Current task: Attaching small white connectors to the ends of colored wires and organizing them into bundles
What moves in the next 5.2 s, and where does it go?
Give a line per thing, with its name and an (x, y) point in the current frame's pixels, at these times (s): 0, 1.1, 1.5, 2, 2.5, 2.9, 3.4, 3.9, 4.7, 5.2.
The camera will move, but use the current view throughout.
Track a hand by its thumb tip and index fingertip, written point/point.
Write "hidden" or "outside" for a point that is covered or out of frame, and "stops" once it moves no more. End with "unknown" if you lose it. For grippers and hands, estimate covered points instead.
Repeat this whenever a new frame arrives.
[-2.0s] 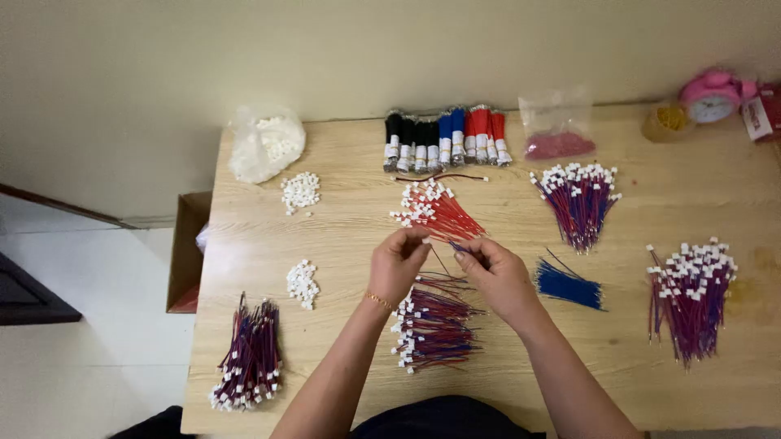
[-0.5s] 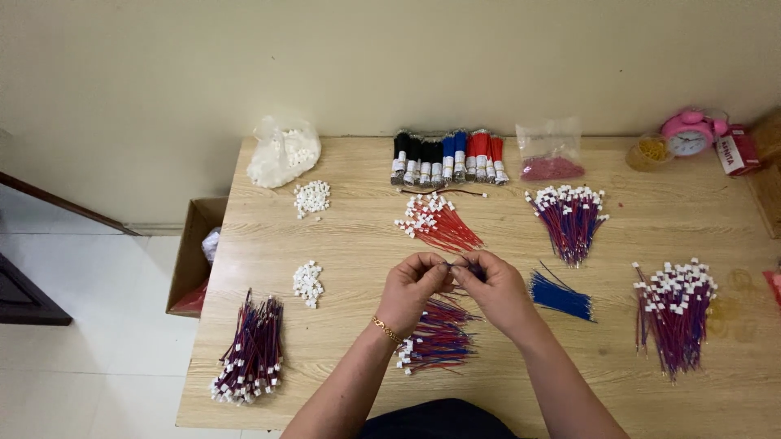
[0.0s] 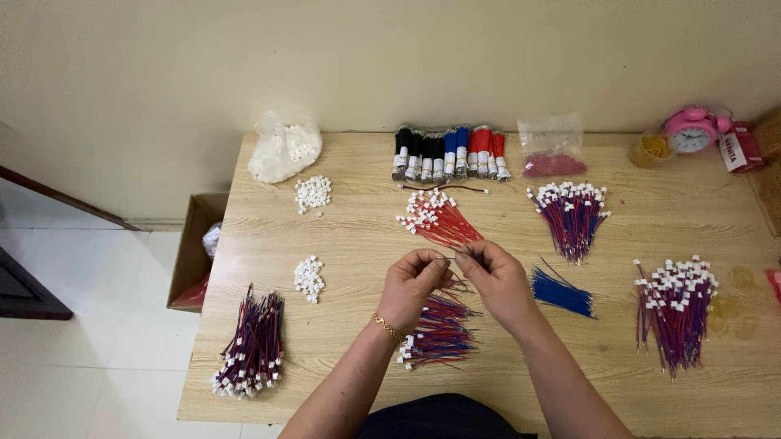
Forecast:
thin bunch of blue wires: (472, 256) (471, 261) (473, 267) (475, 268) (476, 270) (476, 270) (474, 268) (470, 267) (455, 268) (485, 239)
red wire with white connector: (454, 273) (444, 271) (444, 272) (445, 271) (445, 271) (446, 271) (444, 270) (444, 270) (437, 277) hidden
left hand: (442, 263)/(442, 260) (440, 268)/(442, 256) (441, 272)/(443, 253) (442, 272)/(442, 253) (442, 272)/(442, 254) (445, 273)/(444, 256) (443, 271)/(443, 258) (441, 270)/(441, 260) (437, 275)/(437, 268) (413, 242)/(411, 233)
right hand: (458, 258)/(458, 253) (465, 263)/(463, 257) (460, 272)/(463, 271) (459, 271)/(465, 273) (461, 269)/(465, 270) (461, 270)/(465, 269) (456, 274)/(460, 278) (451, 270)/(457, 268) (443, 274)/(450, 273) (483, 239)/(476, 245)

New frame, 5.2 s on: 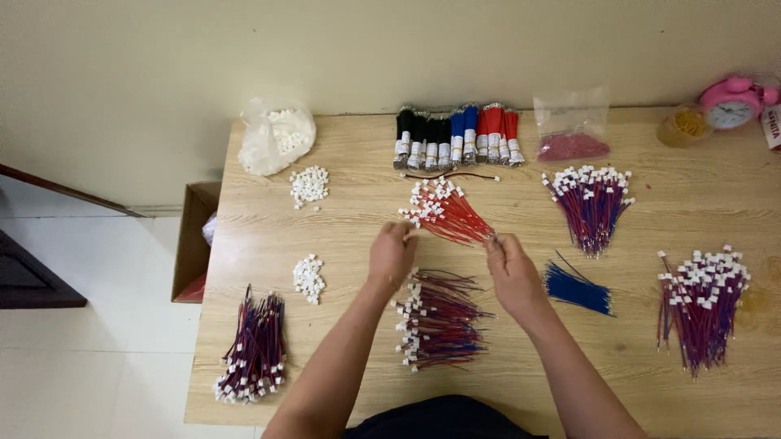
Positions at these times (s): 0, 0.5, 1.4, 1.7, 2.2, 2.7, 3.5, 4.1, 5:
thin bunch of blue wires: (495, 244) (481, 242) (483, 274) (486, 274) (478, 282) (482, 281) (462, 284) (491, 245) (483, 267)
red wire with white connector: hidden (433, 235) (459, 267) (452, 272) (444, 278) (446, 278) (441, 284) hidden hidden
red wire with white connector: hidden hidden hidden hidden hidden hidden hidden (433, 231) (453, 259)
left hand: (417, 240)/(414, 229) (419, 226)/(416, 224) (451, 270)/(450, 268) (440, 270)/(440, 258) (441, 276)/(435, 259) (441, 278)/(434, 261) (439, 286)/(437, 271) (417, 235)/(417, 228) (438, 258)/(445, 252)
right hand: (492, 245)/(484, 249) (474, 245)/(471, 239) (462, 279)/(460, 267) (470, 274)/(469, 266) (459, 286)/(461, 280) (461, 284)/(467, 282) (447, 289)/(451, 288) (490, 248)/(485, 248) (466, 269)/(466, 263)

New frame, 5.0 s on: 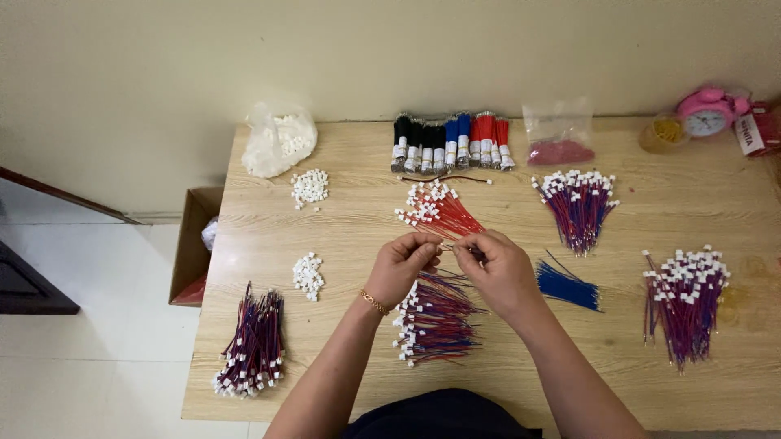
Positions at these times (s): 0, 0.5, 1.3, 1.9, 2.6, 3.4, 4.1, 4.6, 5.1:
thin bunch of blue wires: (475, 251) (477, 267) (472, 265) (471, 262) (472, 263) (471, 266) (480, 248) (468, 257) (471, 276)
red wire with white connector: (447, 248) (442, 263) (445, 262) (441, 259) (443, 260) (439, 272) hidden hidden hidden
red wire with white connector: hidden hidden hidden hidden hidden hidden (428, 235) (440, 254) (439, 268)
left hand: (433, 247)/(440, 241) (432, 253)/(441, 250) (434, 253)/(442, 249) (430, 249)/(438, 245) (432, 252)/(440, 247) (421, 267)/(424, 264) (411, 234)/(407, 229) (426, 252)/(431, 242) (428, 262)/(435, 253)
right hand: (459, 253)/(459, 248) (457, 268)/(458, 267) (457, 265)/(461, 266) (454, 261)/(458, 260) (455, 261)/(460, 264) (464, 263)/(461, 269) (469, 247)/(466, 242) (453, 252)/(450, 249) (453, 274)/(455, 276)

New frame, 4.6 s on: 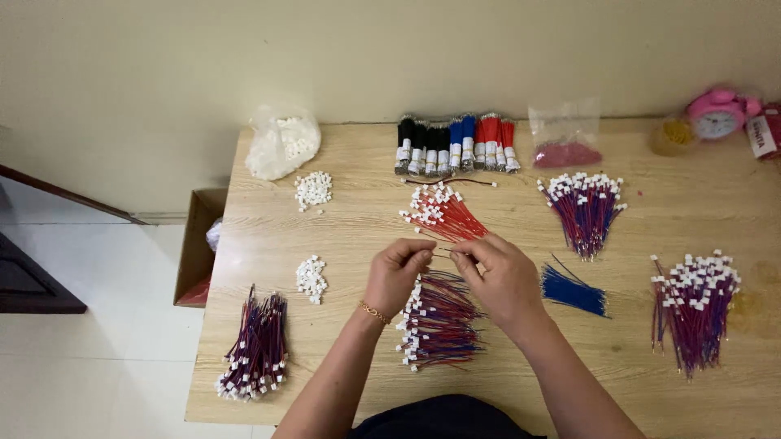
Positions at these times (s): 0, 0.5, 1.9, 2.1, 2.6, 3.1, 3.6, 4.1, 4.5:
thin bunch of blue wires: (471, 260) (474, 280) (479, 264) (478, 264) hidden hidden hidden hidden hidden
thick bunch of blue wires: hidden hidden hidden hidden hidden (558, 278) (555, 282) (577, 260) (548, 254)
red wire with white connector: (443, 256) (442, 270) (452, 265) (452, 265) (447, 269) (443, 286) hidden hidden hidden
left hand: (429, 254)/(434, 244) (430, 264)/(438, 255) (442, 257)/(448, 247) (445, 259)/(449, 250) (440, 267)/(442, 260) (423, 292)/(425, 284) (420, 301)/(422, 295) (424, 294)/(425, 284) (479, 277)/(480, 256)
right hand: (456, 255)/(453, 251) (456, 277)/(458, 279) (461, 263)/(462, 262) (463, 261)/(468, 263) (455, 268)/(458, 270) (550, 289)/(572, 262) (553, 286)/(562, 285) (581, 266)/(577, 256) (489, 304)/(484, 296)

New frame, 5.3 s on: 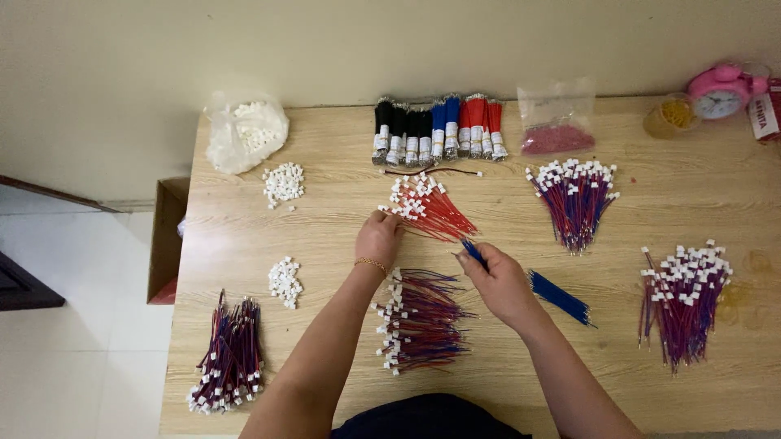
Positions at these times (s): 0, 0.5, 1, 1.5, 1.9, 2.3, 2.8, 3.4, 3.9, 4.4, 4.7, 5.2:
thick bunch of blue wires: (473, 252) (456, 270) (444, 305) (449, 303) (437, 301) (490, 253) (466, 250) (450, 271) (460, 294) (464, 299) (461, 297) (451, 294)
red wire with white connector: (417, 227) (423, 266) (412, 294) (414, 300) (415, 302) (420, 278) hidden hidden hidden hidden hidden hidden
red wire with white connector: hidden hidden hidden hidden hidden hidden (410, 228) (429, 279) (427, 288) (424, 292) stops
left hand: (401, 230)/(398, 224) (410, 265)/(407, 252) (401, 291)/(410, 280) (403, 292)/(413, 281) (414, 293)/(419, 286) (400, 276)/(402, 270) (390, 218)/(386, 217) (425, 269)/(422, 254) (423, 290)/(424, 279) (416, 287)/(424, 272) (415, 286)/(422, 273) (423, 289)/(428, 279)
right hand: (464, 255)/(460, 258) (435, 276)/(440, 268) (428, 313)/(426, 308) (429, 311)/(435, 305) (418, 309)/(427, 304) (479, 257)/(474, 259) (461, 251)/(460, 258) (436, 276)/(435, 274) (437, 298)/(436, 289) (438, 304)/(442, 298) (435, 301)/(442, 298) (428, 297)/(434, 294)

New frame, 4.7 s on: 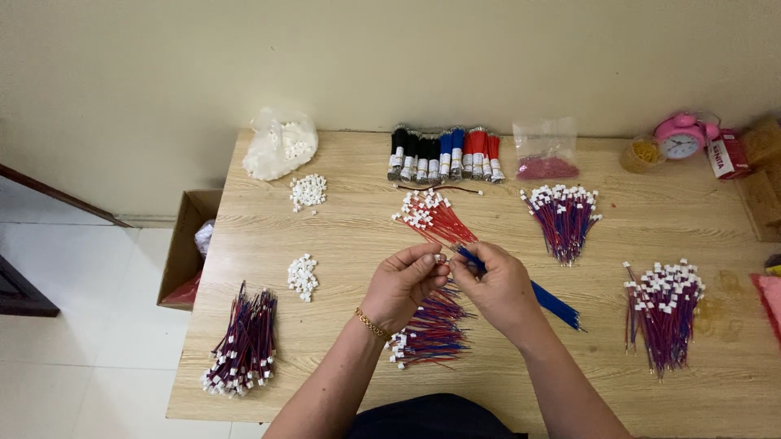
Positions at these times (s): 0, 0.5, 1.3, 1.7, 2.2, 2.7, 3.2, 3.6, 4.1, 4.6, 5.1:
thick bunch of blue wires: (472, 260) (463, 261) (472, 238) (459, 233) (461, 261) (474, 263) (472, 264) (473, 261) (470, 265) (469, 264) (457, 275)
red wire with white connector: hidden hidden (419, 236) (414, 237) (441, 251) (477, 248) (471, 254) (444, 257) (442, 264) (443, 267) (438, 279)
left hand: (432, 258)/(438, 249) (437, 266)/(441, 259) (399, 222)/(395, 219) (394, 230)/(389, 222) (436, 249)/(437, 244) (440, 262)/(442, 258) (441, 261)/(443, 260) (433, 259)/(441, 251) (433, 260)/(441, 253) (435, 263)/(443, 255) (434, 275)/(437, 270)
right hand: (450, 263)/(456, 262) (444, 263)/(449, 263) (471, 241)/(468, 250) (456, 236)/(453, 245) (450, 266)/(448, 261) (455, 267)/(458, 263) (452, 265)/(452, 263) (456, 265)/(462, 262) (454, 269)/(460, 265) (454, 272)/(460, 268) (445, 278)/(447, 275)

